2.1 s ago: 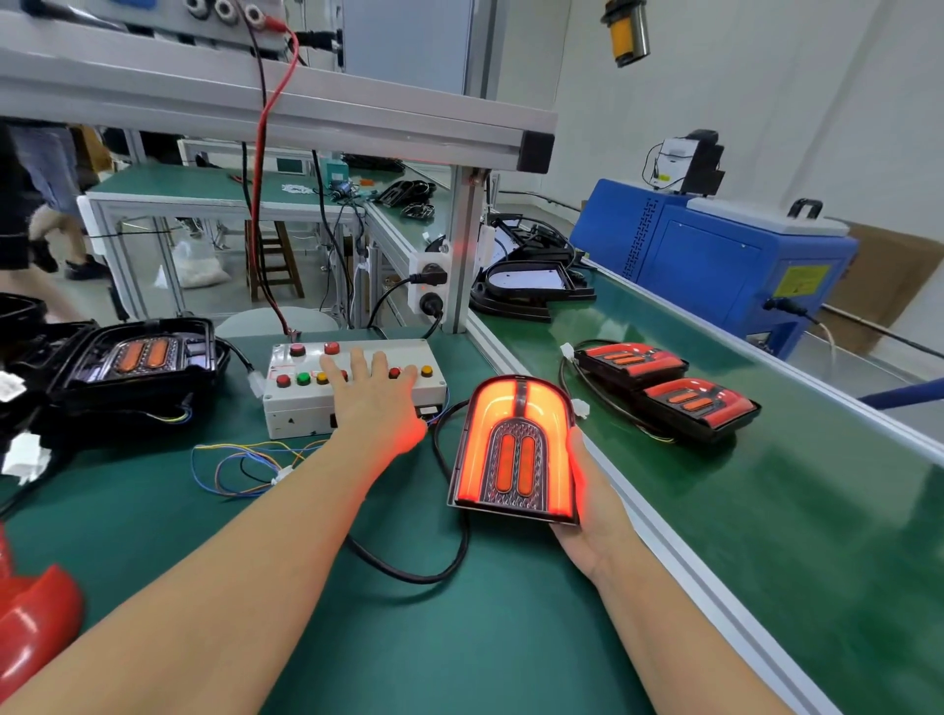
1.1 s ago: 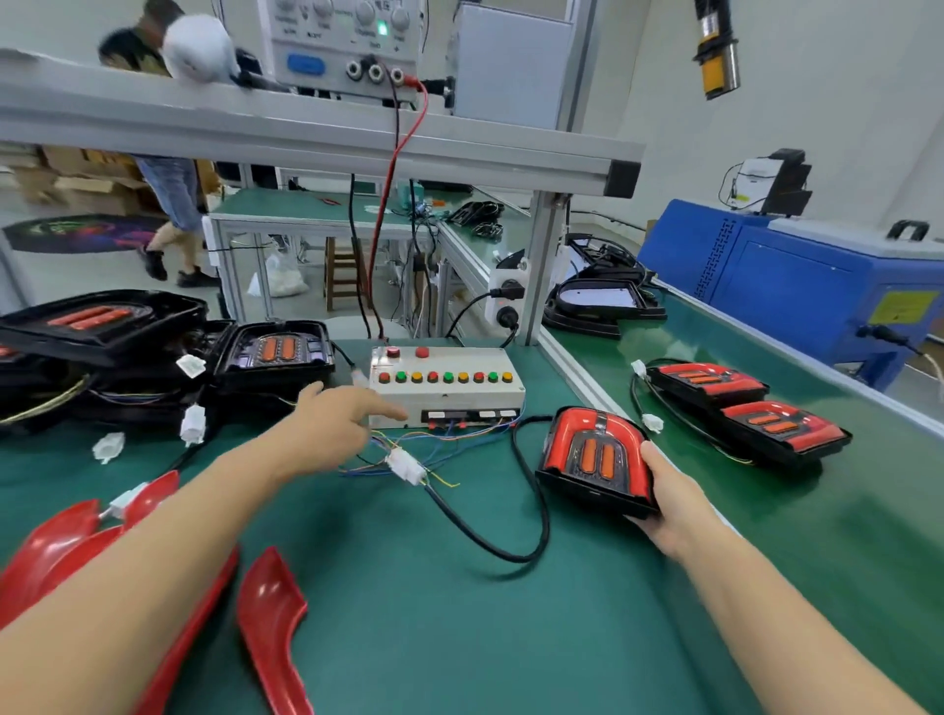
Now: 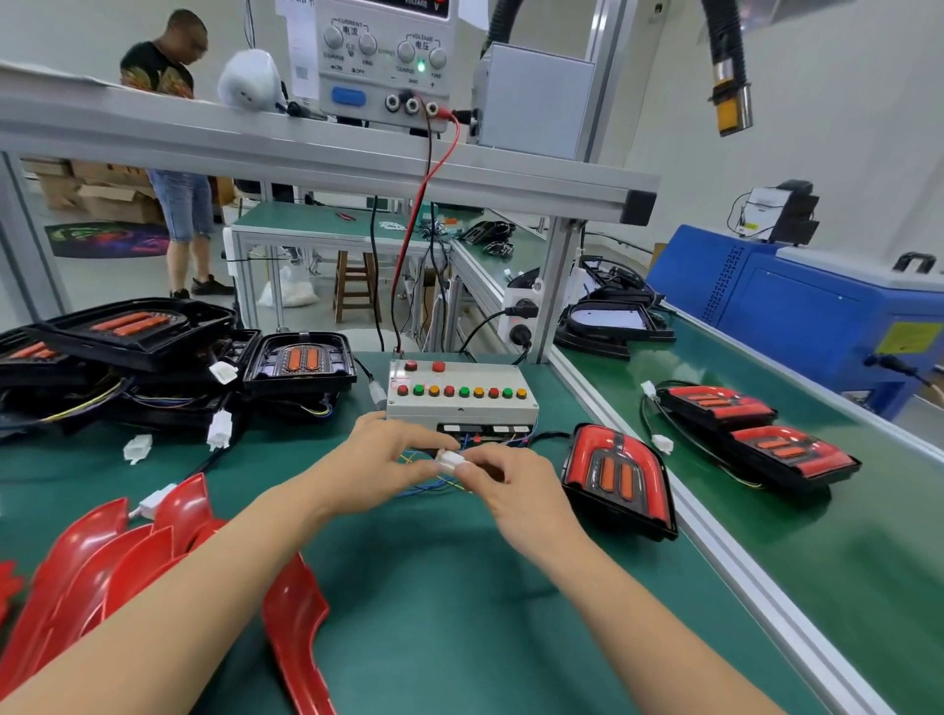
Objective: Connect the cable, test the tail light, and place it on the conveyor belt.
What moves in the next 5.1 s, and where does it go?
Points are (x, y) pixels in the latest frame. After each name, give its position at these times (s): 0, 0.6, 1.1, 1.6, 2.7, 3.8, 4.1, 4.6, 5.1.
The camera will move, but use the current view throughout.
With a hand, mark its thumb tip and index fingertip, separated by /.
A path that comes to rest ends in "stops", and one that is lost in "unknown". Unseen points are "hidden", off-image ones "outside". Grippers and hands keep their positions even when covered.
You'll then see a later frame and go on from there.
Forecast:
red tail light with black cable: (618, 478) (618, 478) (618, 478) (620, 478) (649, 471) (814, 497) (888, 515) (915, 535) (906, 536)
left hand: (451, 459)/(470, 443) (446, 463)/(463, 445) (402, 450)/(442, 429) (544, 469)/(542, 449) (608, 482)/(604, 442) (738, 481)/(722, 453) (737, 513)/(721, 477) (661, 522)/(656, 482) (661, 527)/(656, 491)
right hand: (450, 456)/(445, 468) (476, 454)/(471, 483) (534, 424)/(517, 436) (669, 438)/(664, 463) (674, 478)/(657, 465) (832, 507)/(840, 496) (910, 524)/(938, 524) (936, 538)/outside (941, 555)/outside

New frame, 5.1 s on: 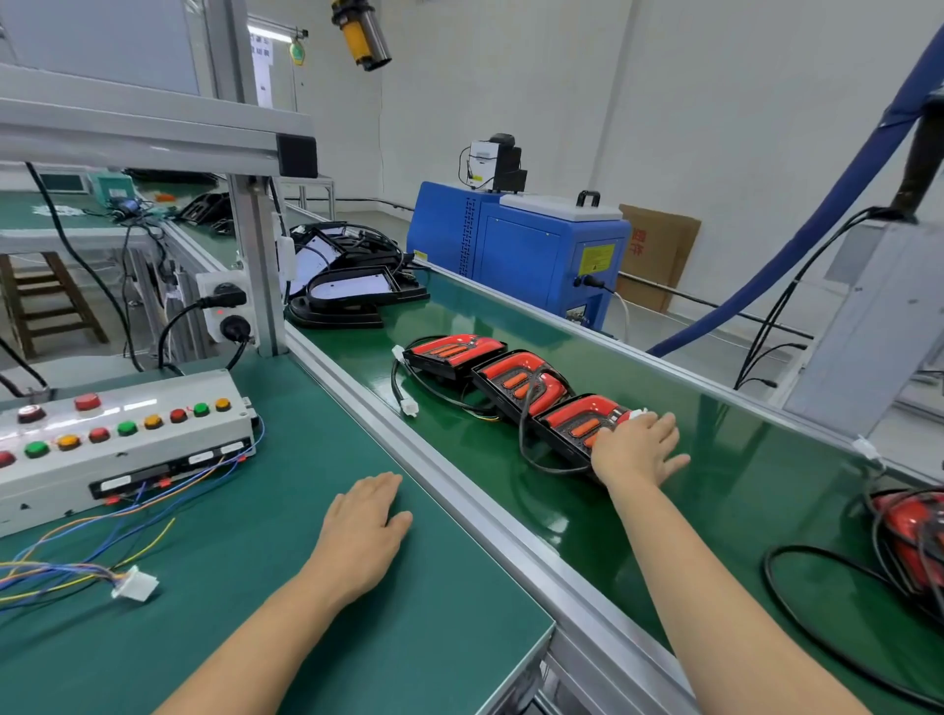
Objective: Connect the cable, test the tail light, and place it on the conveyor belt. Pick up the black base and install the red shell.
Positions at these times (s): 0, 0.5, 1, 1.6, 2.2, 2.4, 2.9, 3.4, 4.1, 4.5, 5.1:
red tail light with black cable: (587, 426) (593, 420) (583, 421) (607, 440) (524, 464) stops
left hand: (401, 500)/(397, 462) (391, 509)/(392, 474) (383, 526)/(386, 497) (368, 540)/(373, 507) (207, 564)/(205, 498) (128, 590)/(126, 514) outside outside outside outside outside
right hand: (612, 430)/(666, 413) (560, 414)/(612, 400) (591, 440)/(589, 449) (549, 436)/(545, 395) (219, 541)/(218, 493) (146, 571)/(136, 511) outside outside outside outside outside

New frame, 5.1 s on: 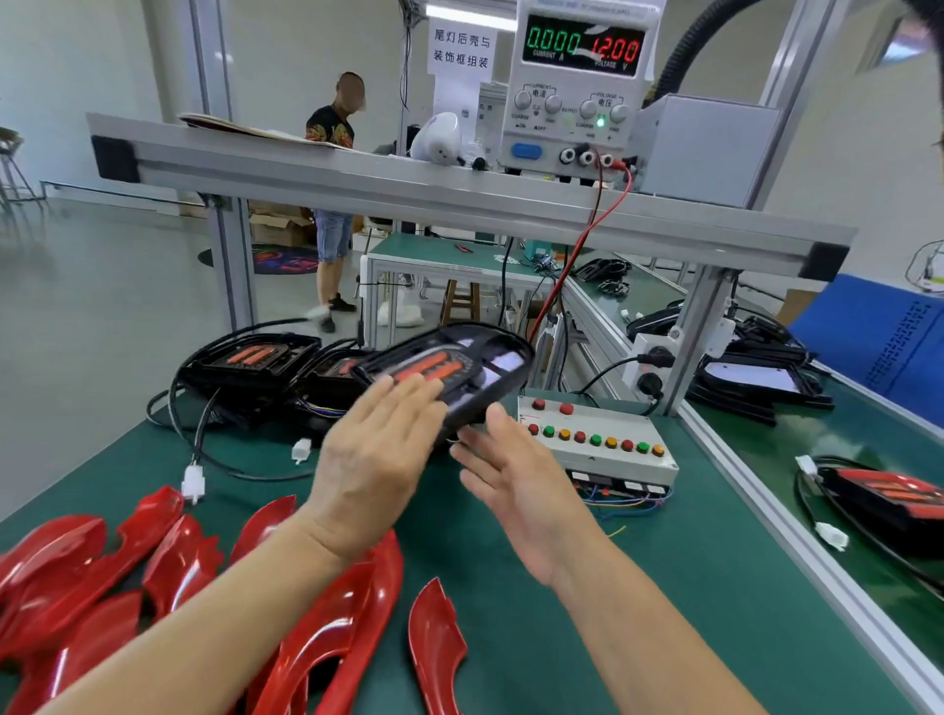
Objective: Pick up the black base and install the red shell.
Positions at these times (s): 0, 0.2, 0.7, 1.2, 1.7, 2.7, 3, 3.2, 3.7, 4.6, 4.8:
black tail light base with cable: (445, 373) (496, 411) (592, 414) (669, 507) (666, 568) (649, 565) (657, 568) (657, 561) (684, 579) stops
curved red plastic shell: (437, 643) (437, 643) (437, 643) (437, 643) (437, 643) (437, 643) (437, 643) (437, 643) (437, 643) (437, 643) outside
left hand: (422, 416)/(436, 405) (480, 462)/(496, 444) (386, 484)/(410, 447) (401, 488)/(428, 485) (423, 524)/(445, 501) (325, 410)/(327, 408) (338, 414)/(355, 409) (392, 417)/(419, 410) (423, 446)/(424, 467) (444, 519)/(474, 518) (533, 714)/(531, 674)
right hand: (482, 409)/(457, 407) (495, 422)/(484, 419) (607, 431)/(588, 419) (694, 502)/(659, 505) (690, 554)/(661, 576) (673, 550)/(647, 568) (679, 547)/(657, 565) (681, 541)/(662, 557) (706, 559)/(690, 584) outside/(552, 712) (527, 699)/(547, 696)

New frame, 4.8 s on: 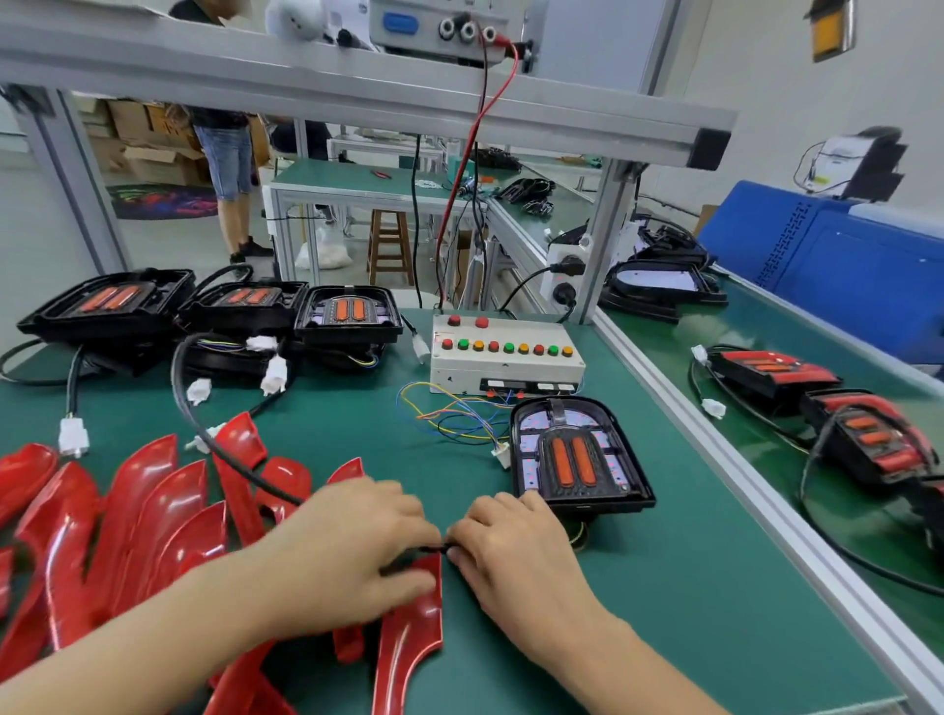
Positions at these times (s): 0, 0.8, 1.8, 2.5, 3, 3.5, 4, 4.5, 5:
curved red plastic shell: (409, 631) (493, 442) (628, 429) (625, 416) (625, 416) (620, 420) (610, 419) (600, 422) (588, 421)
left hand: (438, 583)/(442, 555) (464, 360)/(471, 360) (519, 429)/(525, 411) (595, 361)/(561, 374) (584, 370)/(562, 379) (575, 375)/(567, 381) (570, 374)/(556, 381) (487, 395)/(508, 366) (393, 426)/(421, 386)
right hand: (443, 577)/(461, 572) (487, 475)/(468, 463) (636, 468)/(627, 472) (620, 458)/(614, 407) (621, 456)/(617, 406) (619, 466)/(598, 469) (613, 460)/(594, 470) (604, 450)/(586, 476) (607, 440)/(606, 454)

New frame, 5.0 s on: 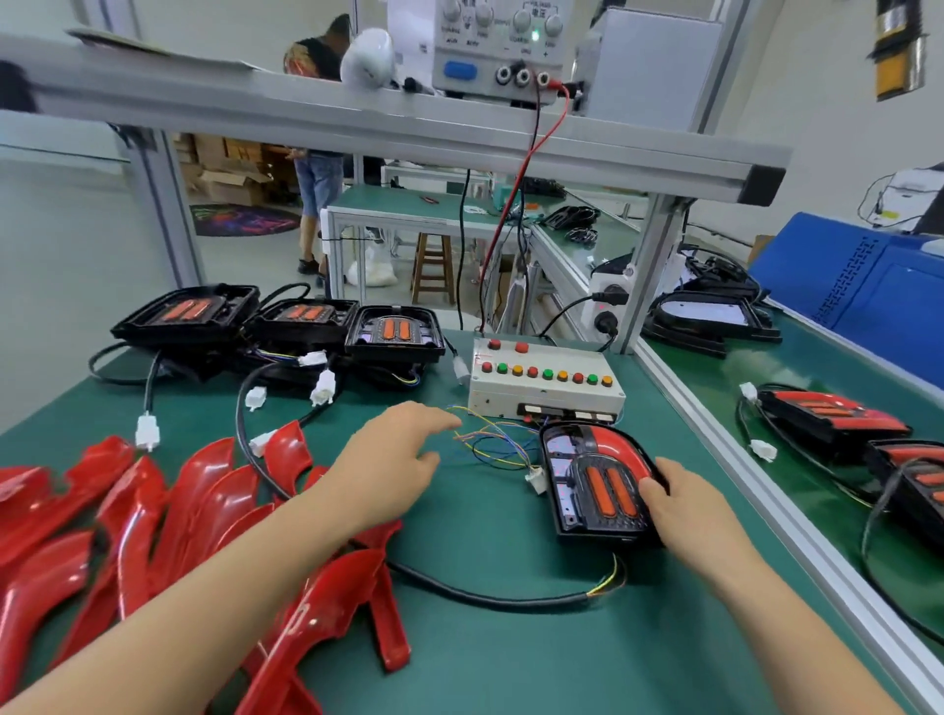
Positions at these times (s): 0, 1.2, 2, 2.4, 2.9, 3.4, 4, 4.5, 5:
black tail light base with cable: (603, 484) (588, 485) (588, 485) (588, 485) (588, 485) (594, 475) (584, 456) (604, 453) (613, 449)
curved red plastic shell: (627, 454) (631, 465) (631, 465) (631, 465) hidden hidden hidden (613, 428) (621, 428)
curved red plastic shell: (66, 497) outside (285, 366) (428, 390) (597, 415) (615, 426) (599, 421) (557, 433) (554, 436)
left hand: (432, 444)/(462, 407) (92, 467)/(99, 452) (295, 334)/(291, 317) (419, 367)/(420, 359) (540, 398)/(548, 393) (550, 455)/(563, 448) (533, 367)/(576, 396) (519, 377)/(563, 399) (535, 374)/(565, 392)
right hand: (646, 475)/(645, 490) (300, 516)/(283, 484) (337, 436)/(343, 390) (410, 444)/(415, 406) (578, 441)/(571, 413) (606, 462)/(596, 424) (593, 465)/(602, 416) (566, 494)/(571, 446) (562, 488)/(568, 438)

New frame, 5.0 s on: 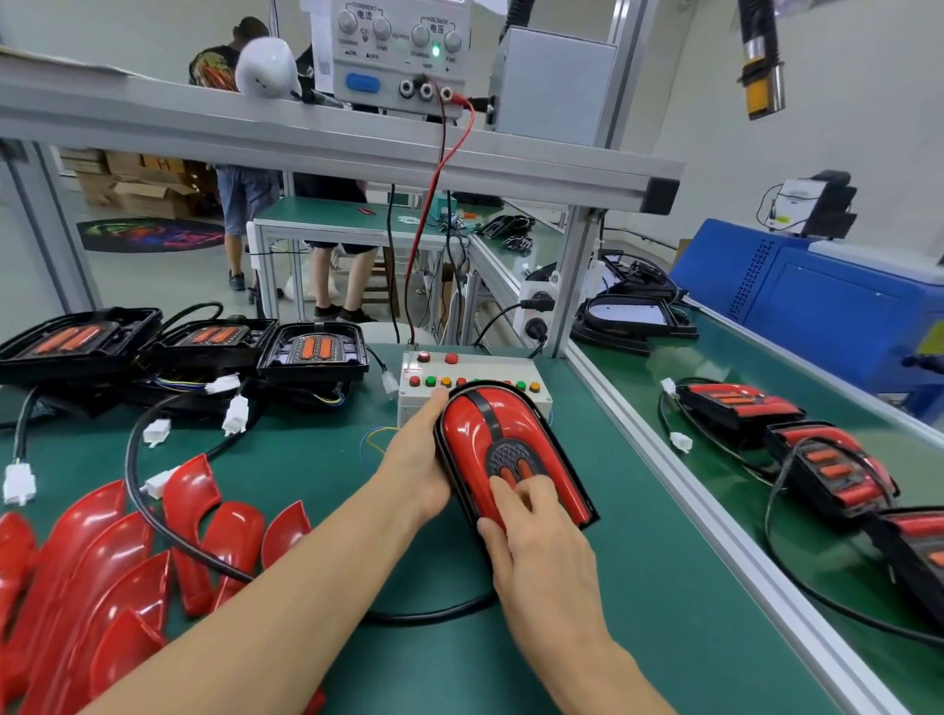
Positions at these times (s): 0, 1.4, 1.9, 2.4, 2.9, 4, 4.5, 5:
black tail light base with cable: (510, 461) (508, 441) (515, 446) (516, 435) (517, 444) (542, 458) (549, 462) (602, 463)
curved red plastic shell: (537, 435) (531, 402) (537, 405) (542, 402) (555, 414) (602, 437) (602, 444) (645, 450)
curved red plastic shell: (468, 450) (457, 438) (461, 439) (465, 424) (470, 422) (518, 439) (527, 439) (566, 441)
left hand: (456, 386)/(488, 402) (461, 382)/(461, 381) (466, 390)/(468, 387) (496, 433)/(485, 405) (496, 437)/(502, 402) (401, 347)/(411, 337) (161, 430)/(149, 455) (171, 352)/(191, 377)
right hand: (481, 501)/(488, 449) (500, 499)/(488, 485) (494, 509)/(492, 493) (497, 490)/(487, 489) (574, 439)/(536, 436) (615, 431)/(535, 419) (626, 435)/(542, 428) (674, 438)/(577, 434)

